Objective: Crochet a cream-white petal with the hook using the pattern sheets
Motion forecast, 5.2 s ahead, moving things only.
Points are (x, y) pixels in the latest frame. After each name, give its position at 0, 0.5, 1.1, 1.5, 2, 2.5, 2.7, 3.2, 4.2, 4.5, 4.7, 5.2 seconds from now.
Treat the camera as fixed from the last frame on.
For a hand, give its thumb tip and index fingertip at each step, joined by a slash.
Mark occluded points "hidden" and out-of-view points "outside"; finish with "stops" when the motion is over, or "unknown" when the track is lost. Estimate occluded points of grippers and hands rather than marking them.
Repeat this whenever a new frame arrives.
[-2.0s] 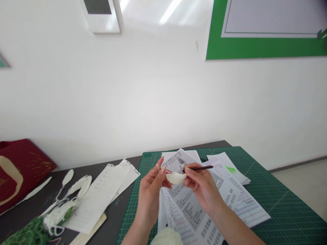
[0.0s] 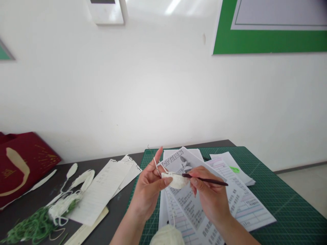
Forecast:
dark-handled crochet hook: (201, 180) (203, 178) (201, 178) (201, 172) (203, 173) (206, 172) (207, 171) (211, 173) (200, 171) (196, 170) (197, 171) (198, 176)
cream-white crocheted petal in progress: (177, 181) (175, 182) (171, 179) (178, 180) (179, 180) (178, 181) (178, 181) (177, 188) (179, 204) (182, 190) (179, 179) (179, 176)
left hand: (171, 176)/(162, 150) (170, 176)/(164, 150) (174, 176)/(155, 148) (177, 177)/(159, 148) (179, 177)/(159, 149) (178, 177)/(161, 149) (177, 176)/(163, 150) (179, 183)/(169, 153) (183, 199)/(183, 162) (182, 183)/(171, 151) (176, 173)/(154, 151) (172, 171)/(153, 156)
right hand: (192, 179)/(192, 176) (195, 179)/(193, 174) (191, 175)/(190, 170) (193, 168)/(191, 172) (196, 169)/(193, 172) (199, 169)/(195, 175) (201, 167)/(196, 174) (203, 169)/(198, 178) (196, 162)/(197, 175) (194, 163)/(191, 173) (193, 168)/(189, 167) (186, 174)/(187, 170)

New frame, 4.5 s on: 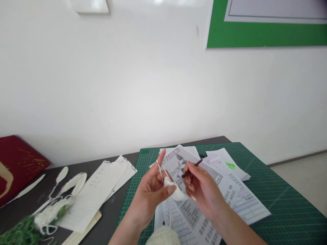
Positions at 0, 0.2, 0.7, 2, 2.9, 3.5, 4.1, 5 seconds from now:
dark-handled crochet hook: (191, 169) (191, 170) (192, 175) (194, 178) (195, 183) (193, 184) (192, 173) (195, 182)
cream-white crocheted petal in progress: (176, 191) (173, 180) (172, 176) (173, 192) (176, 197) (172, 177) stops
left hand: (175, 184)/(164, 150) (169, 174)/(147, 151) (165, 172)/(146, 156) (164, 163)/(181, 167) (147, 161)/(144, 202) (173, 173)/(157, 149) (173, 172)/(152, 150) (169, 173)/(150, 152)
right hand: (189, 162)/(186, 172) (187, 167)/(183, 166) (180, 174)/(181, 169) (180, 183)/(181, 178) (182, 189)/(184, 188) (181, 182)/(174, 177) (183, 172)/(181, 167) (185, 182)/(184, 178)

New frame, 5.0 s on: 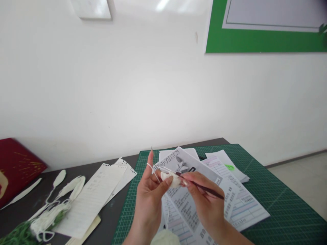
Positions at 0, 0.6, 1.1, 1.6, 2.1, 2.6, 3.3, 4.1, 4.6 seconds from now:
dark-handled crochet hook: (197, 185) (190, 170) (193, 169) (197, 198) (190, 172) (191, 173) (206, 174) (214, 200) (197, 214)
cream-white crocheted petal in progress: (173, 180) (173, 181) (171, 179) (170, 180) (175, 184) (176, 184) (177, 193) (175, 190) (170, 182)
left hand: (171, 176)/(151, 155) (172, 176)/(152, 156) (172, 176)/(150, 154) (172, 178)/(154, 158) (172, 178)/(159, 157) (172, 179)/(155, 156) (178, 185)/(159, 159) (176, 183)/(158, 159) (170, 178)/(157, 161)
right hand: (186, 185)/(185, 181) (189, 166)/(184, 167) (192, 166)/(186, 167) (186, 193)/(179, 182) (188, 169)/(184, 168) (190, 171)/(187, 170) (205, 173)/(198, 176) (201, 196)/(191, 195) (187, 207)/(178, 201)

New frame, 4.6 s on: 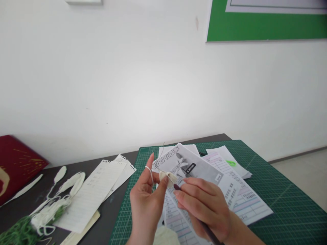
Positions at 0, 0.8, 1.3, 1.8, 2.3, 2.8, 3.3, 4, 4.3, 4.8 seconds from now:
dark-handled crochet hook: (194, 212) (192, 205) (191, 208) (187, 209) (207, 202) (213, 183) (196, 169) (194, 170) (193, 172) (191, 172)
cream-white crocheted petal in progress: (167, 178) (167, 178) (166, 179) (168, 178) (167, 181) (171, 200) (171, 189) (164, 181) (160, 182) (163, 177)
left hand: (168, 174)/(154, 157) (166, 176)/(152, 151) (167, 178)/(148, 147) (169, 176)/(156, 152) (168, 179)/(157, 149) (172, 198)/(168, 157) (170, 189)/(162, 158) (167, 183)/(165, 157) (166, 180)/(161, 155) (167, 177)/(149, 152)
right hand: (184, 205)/(175, 199) (189, 201)/(175, 197) (189, 209)/(175, 200) (183, 207)/(172, 197) (196, 195)/(184, 195) (203, 186)/(196, 188) (194, 163)/(191, 167) (189, 168)/(184, 167) stops

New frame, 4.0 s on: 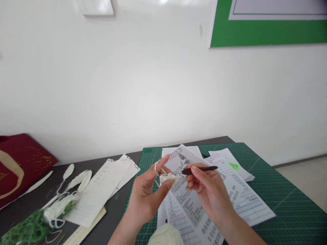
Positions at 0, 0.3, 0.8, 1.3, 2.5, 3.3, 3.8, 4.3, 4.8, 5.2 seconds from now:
dark-handled crochet hook: (197, 170) (197, 172) (195, 171) (192, 198) (203, 190) (208, 193) (205, 184) (204, 183) (209, 189) (210, 191)
cream-white crocheted petal in progress: (169, 180) (165, 181) (168, 176) (169, 174) (164, 184) (161, 201) (162, 202) (163, 206) (164, 215) (161, 218)
left hand: (172, 181)/(171, 157) (170, 179)/(167, 155) (172, 176)/(155, 152) (172, 173)/(160, 152) (164, 181)/(157, 151) (163, 198)/(170, 163) (164, 203)/(171, 165) (164, 206)/(173, 166) (161, 212)/(177, 170) (161, 214)/(179, 174)
right hand: (192, 168)/(188, 167) (191, 169)/(187, 169) (191, 168)/(186, 167) (186, 198)/(177, 187) (195, 191)/(191, 187) (198, 194)/(193, 196) (201, 188)/(195, 187) (202, 186)/(196, 185) (202, 194)/(196, 195) (203, 196)/(198, 199)

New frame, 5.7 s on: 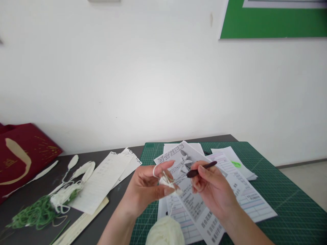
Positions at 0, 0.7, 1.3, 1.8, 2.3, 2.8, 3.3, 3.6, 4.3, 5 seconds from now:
dark-handled crochet hook: (199, 171) (192, 169) (195, 177) (201, 171) (201, 175) (200, 176) (201, 170) (202, 169) (203, 181) (203, 184)
cream-white crocheted petal in progress: (171, 186) (174, 172) (173, 175) (179, 170) (177, 169) (178, 168) (179, 167) (180, 168) (177, 170) (173, 170)
left hand: (175, 191)/(174, 164) (178, 170)/(167, 150) (174, 164)/(169, 149) (172, 164)/(171, 149) (166, 158)/(170, 151) (168, 160)/(170, 150) (161, 155)/(165, 158) (158, 155)/(163, 158) (179, 168)/(162, 140) (177, 167)/(151, 143)
right hand: (199, 167)/(195, 168) (182, 170)/(181, 163) (185, 175)/(180, 170) (190, 170)/(188, 167) (190, 171)/(185, 168) (191, 172)/(184, 169) (190, 169)/(187, 165) (190, 168)/(189, 165) (191, 176)/(186, 172) (191, 180)/(187, 173)

